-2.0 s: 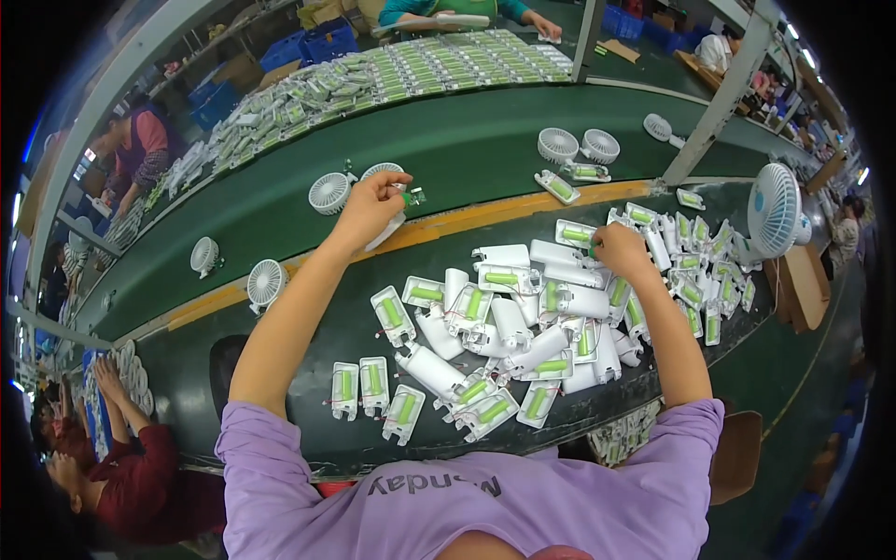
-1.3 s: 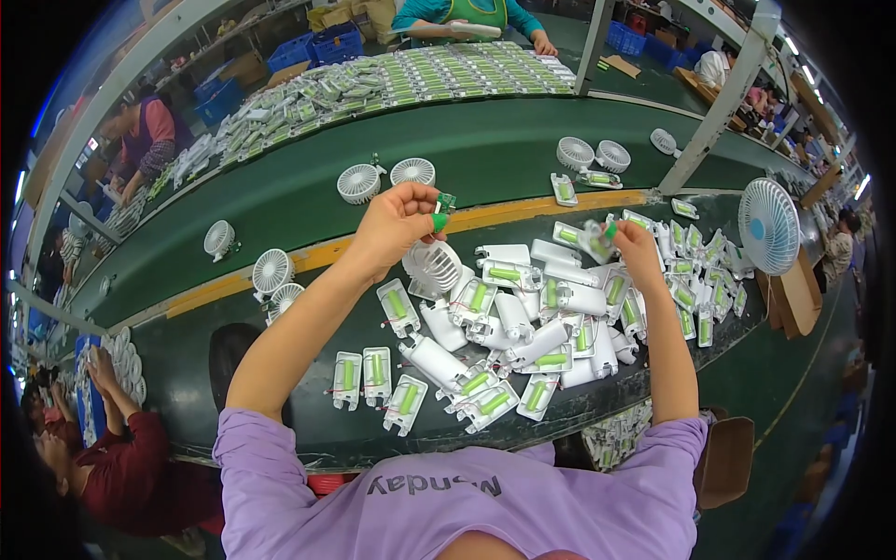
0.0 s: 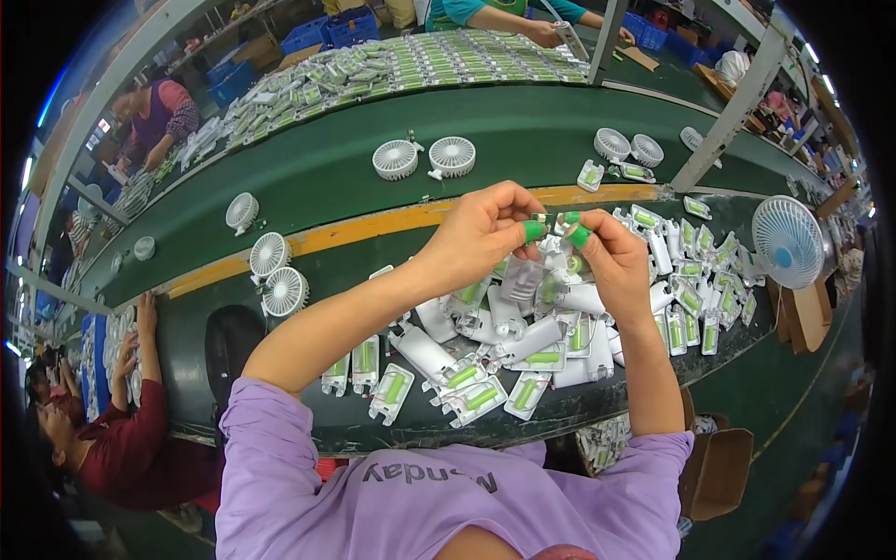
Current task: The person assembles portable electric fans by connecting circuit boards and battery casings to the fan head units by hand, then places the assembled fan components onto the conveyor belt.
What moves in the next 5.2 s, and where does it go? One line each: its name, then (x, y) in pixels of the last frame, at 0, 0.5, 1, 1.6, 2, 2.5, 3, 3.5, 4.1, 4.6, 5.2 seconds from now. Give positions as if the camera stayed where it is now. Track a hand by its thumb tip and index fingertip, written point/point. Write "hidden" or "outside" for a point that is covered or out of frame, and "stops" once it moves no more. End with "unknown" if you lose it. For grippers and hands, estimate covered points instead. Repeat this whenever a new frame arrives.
white fan head with circuit board: (521, 277) (517, 282) (524, 285) (551, 188) (652, 161) stops
white fan head with circuit board: (452, 155) (452, 155) (452, 155) (452, 155) (452, 155) (506, 158) (508, 216) (499, 235) (517, 236) (544, 261) (567, 266)
white casing with green battery: (561, 260) (565, 272) (570, 282) (578, 158) (635, 134) stops
white casing with green battery: hidden hidden hidden (615, 240) (615, 240) (615, 240) (622, 233) (621, 229) (608, 244) (566, 250) (589, 271)
left hand: (537, 224)/(539, 218) (541, 237)/(551, 233) (544, 255)/(555, 252) (473, 187)/(486, 178) (470, 194)/(480, 187) (439, 202)/(451, 192) (468, 197)/(473, 187) (482, 210)/(482, 205) (513, 217)/(514, 210) (558, 221)/(559, 213) (567, 233)/(575, 235)
right hand: (576, 234)/(566, 227) (572, 243)/(571, 242) (573, 252)/(577, 253) (590, 134)/(585, 140) (619, 204)/(611, 194) (638, 262)/(623, 245) (636, 261)/(625, 249) (634, 259)/(628, 252) (616, 219)/(606, 215) (584, 230)/(583, 223) (598, 240)/(602, 236)

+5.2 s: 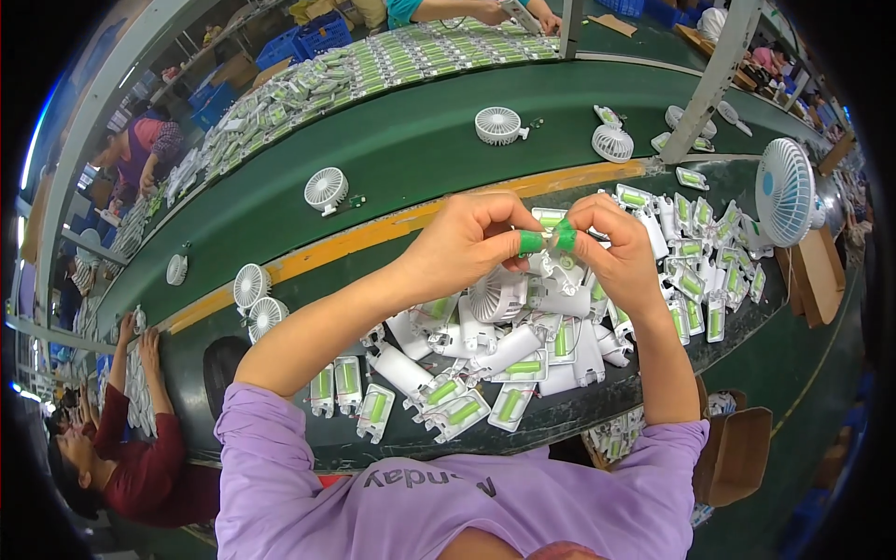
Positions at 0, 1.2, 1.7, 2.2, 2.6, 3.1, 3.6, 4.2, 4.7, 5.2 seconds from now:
white fan head with circuit board: (497, 294) (640, 96) stops
white fan head with circuit board: (497, 125) (497, 125) (415, 167) (424, 294) (365, 349) (329, 370) (338, 360) (327, 340) (432, 254) (566, 125)
white casing with green battery: (560, 273) (607, 122) stops
white casing with green battery: hidden (627, 197) (615, 184) (574, 217) (543, 265) (509, 284) (481, 299) (466, 320) (501, 231) (578, 152)
left hand: (526, 236)/(537, 237) (474, 139)/(474, 137) (429, 174)/(439, 167) (460, 211)/(461, 200) (451, 223)/(454, 213) (461, 245)/(465, 236) (472, 254)/(474, 242) (478, 273)/(489, 271) (474, 196)/(487, 206) (490, 177)/(497, 163)
right hand: (566, 238)/(571, 233) (638, 186)/(632, 176) (640, 193)/(638, 184) (592, 201)/(595, 184) (563, 228)/(557, 218) (549, 258)/(544, 235) (531, 257)/(526, 254) (518, 268)/(525, 269) (521, 202)/(533, 212) (628, 167)/(625, 160)

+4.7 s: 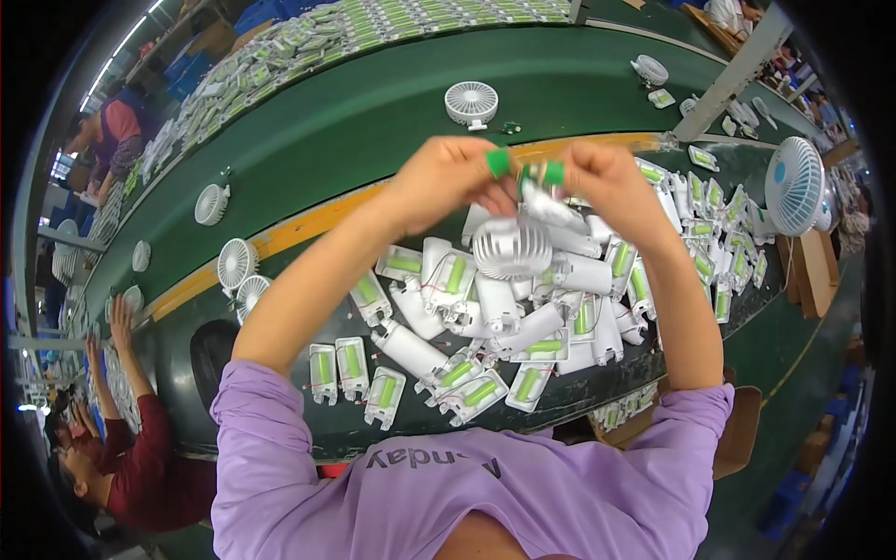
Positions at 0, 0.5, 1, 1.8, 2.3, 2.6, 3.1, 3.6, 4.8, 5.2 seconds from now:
white fan head with circuit board: (512, 248) (605, 97) (650, 111) stops
white fan head with circuit board: (470, 102) (470, 102) (441, 148) (445, 262) (409, 294) (420, 306) (419, 318) (424, 318) (419, 325) (405, 309)
white casing with green battery: (554, 211) (609, 117) (606, 126) stops
white casing with green battery: hidden hidden (647, 224) (462, 321) (403, 306) (421, 320) (414, 317) (418, 305) (418, 286) (418, 285)
left hand: (501, 164)/(512, 175) (500, 141)/(508, 127) (440, 167)/(444, 163) (444, 222)/(448, 207) (429, 247)/(436, 231) (429, 258)/(443, 247) (430, 266)/(448, 255) (441, 272)/(451, 262) (435, 272)/(452, 257) (440, 265)/(451, 257)
right hand: (554, 174)/(563, 185) (649, 144)/(645, 136) (631, 213)/(626, 207) (508, 221)/(490, 211) (473, 236)/(474, 227) (472, 239)/(477, 236) (485, 251)/(495, 243) (483, 259)/(496, 247) (480, 251)/(486, 252) (494, 255)/(495, 242)

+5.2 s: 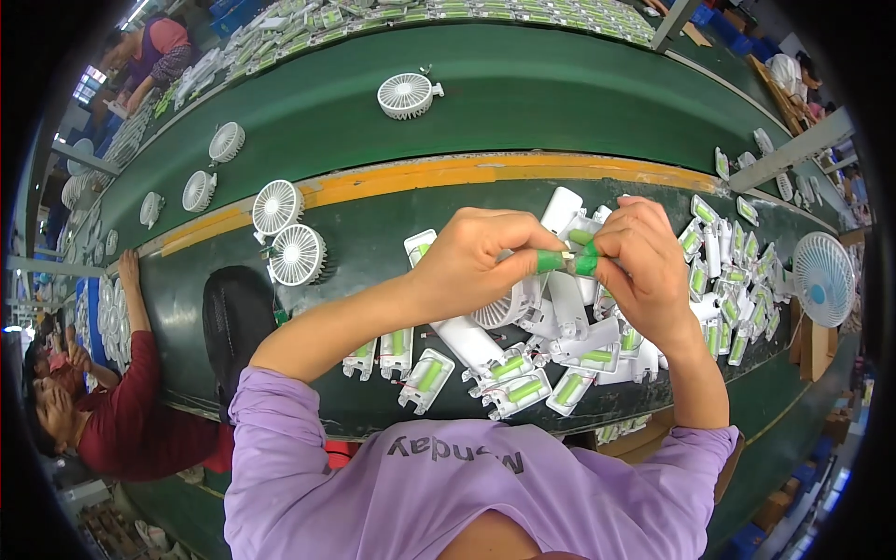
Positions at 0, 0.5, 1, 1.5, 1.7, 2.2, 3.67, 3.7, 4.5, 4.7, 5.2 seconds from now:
white fan head with circuit board: (501, 298) (507, 308) (503, 292) (500, 279) (524, 209) (677, 135) stops
white fan head with circuit board: (405, 95) (405, 95) (405, 95) (405, 95) (405, 95) (455, 87) (509, 306) (509, 305) (509, 318) (517, 321) (465, 303)
white casing with green battery: (577, 286) (574, 297) (565, 279) (561, 257) (598, 175) (703, 135) stops
white casing with green battery: hidden hidden hidden hidden (536, 261) (536, 261) (534, 296) (533, 296) (527, 304) (534, 314) (529, 306)
left hand: (539, 259)/(554, 254) (541, 271)/(555, 269) (535, 247)/(543, 245) (525, 227)/(532, 219) (507, 153)/(519, 135) (495, 107)/(496, 83) (497, 244)/(505, 210) (496, 244)/(505, 213) (492, 266)/(506, 262) (491, 271)/(510, 270) (499, 257)/(510, 257)
right hand: (593, 262)/(603, 250) (582, 273)/(595, 260) (566, 243)/(573, 239) (563, 226)/(564, 227) (614, 140)/(607, 143) (544, 229)/(534, 212) (545, 249)/(543, 208) (545, 249)/(543, 208) (546, 269)/(542, 225) (555, 276)/(545, 237) (539, 252)/(534, 207)

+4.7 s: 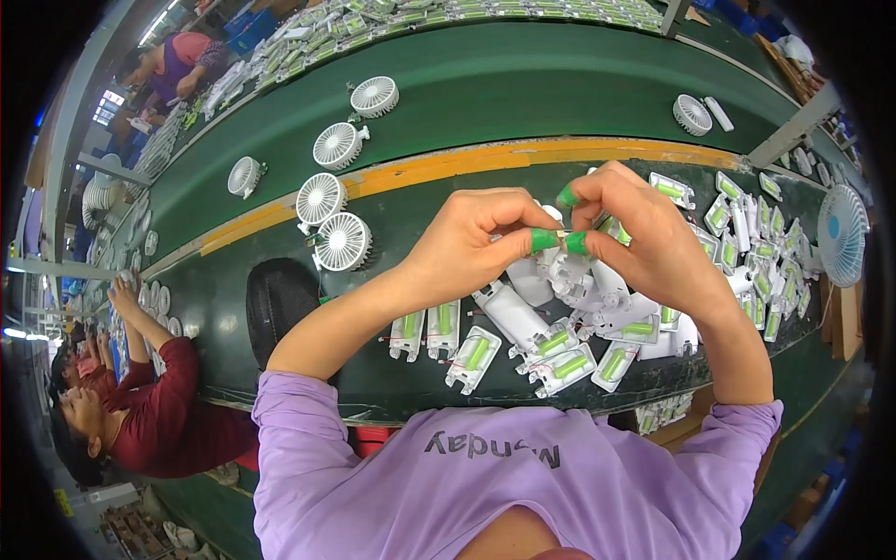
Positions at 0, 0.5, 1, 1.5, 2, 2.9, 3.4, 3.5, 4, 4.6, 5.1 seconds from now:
white fan head with circuit board: (563, 273) (513, 263) (543, 82) (593, 54) stops
white fan head with circuit board: (374, 97) (374, 97) (412, 85) (447, 73) (443, 92) (450, 114) (442, 160) (435, 165) (467, 190) (462, 172) (462, 172)
white casing with green battery: (577, 274) (572, 268) (571, 78) (596, 78) stops
white casing with green battery: (513, 226) (513, 226) (513, 226) (506, 240) (565, 181) (553, 170) (546, 164) (544, 163) (566, 207) (548, 227) (576, 217)
white plastic battery casing: (529, 281) (529, 281) (529, 281) (529, 281) (521, 187) (509, 185) stops
white casing with green battery: (545, 227) (545, 227) (545, 227) (545, 227) (556, 220) (535, 256) stops
left hand: (534, 238)/(551, 236) (540, 224)/(550, 224) (424, 88)/(400, 67) (460, 89)/(455, 67) (446, 87)/(427, 68) (501, 123)/(490, 118) (470, 134)/(470, 124) (468, 142)/(472, 130) (488, 171)/(506, 155) (508, 226)/(527, 204) (508, 217)/(520, 205)
right hand: (593, 240)/(581, 201) (577, 218)/(568, 176) (579, 51)/(573, 44) (515, 243)/(497, 219) (587, 173)/(587, 157) (561, 187)/(541, 169) (546, 176)/(539, 169) (550, 174)/(541, 171) (573, 183)/(563, 164) (575, 208)/(564, 192) (575, 207)/(566, 206)

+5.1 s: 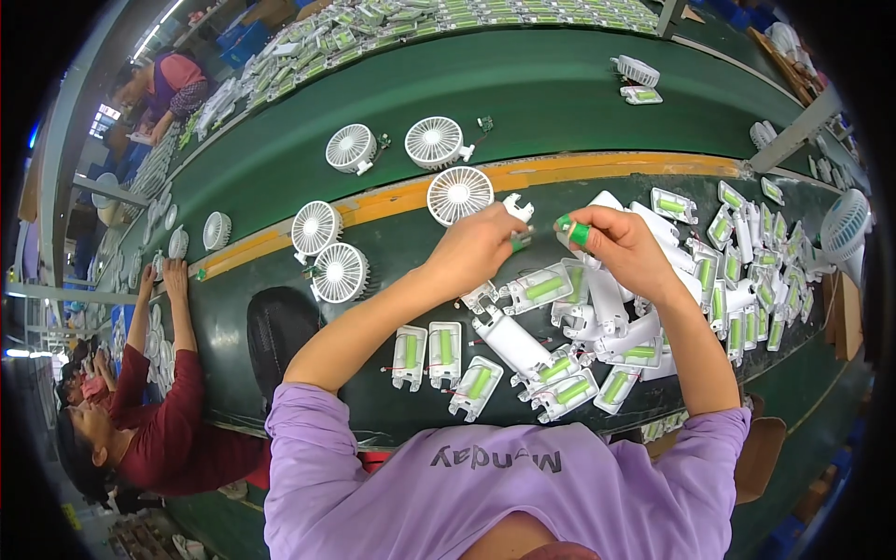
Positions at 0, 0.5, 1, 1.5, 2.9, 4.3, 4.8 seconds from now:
white fan head with circuit board: (459, 196) (486, 253) (510, 281) (512, 288) (523, 290) (536, 302) (588, 311)
white casing with green battery: (577, 245) (559, 281) (573, 274) (565, 282) (563, 295) (576, 305) (623, 303)
left hand: (508, 243)/(519, 229) (524, 243)/(527, 213) (540, 258)/(543, 223) (541, 250)/(542, 231) (536, 264)/(549, 254) (548, 275)/(561, 269) (593, 269)/(606, 262)
right hand: (576, 233)/(567, 231) (563, 251)/(556, 243) (579, 243)/(571, 235) (579, 251)/(572, 239) (581, 271)/(588, 254) (597, 274)/(602, 263) (633, 271)/(637, 268)

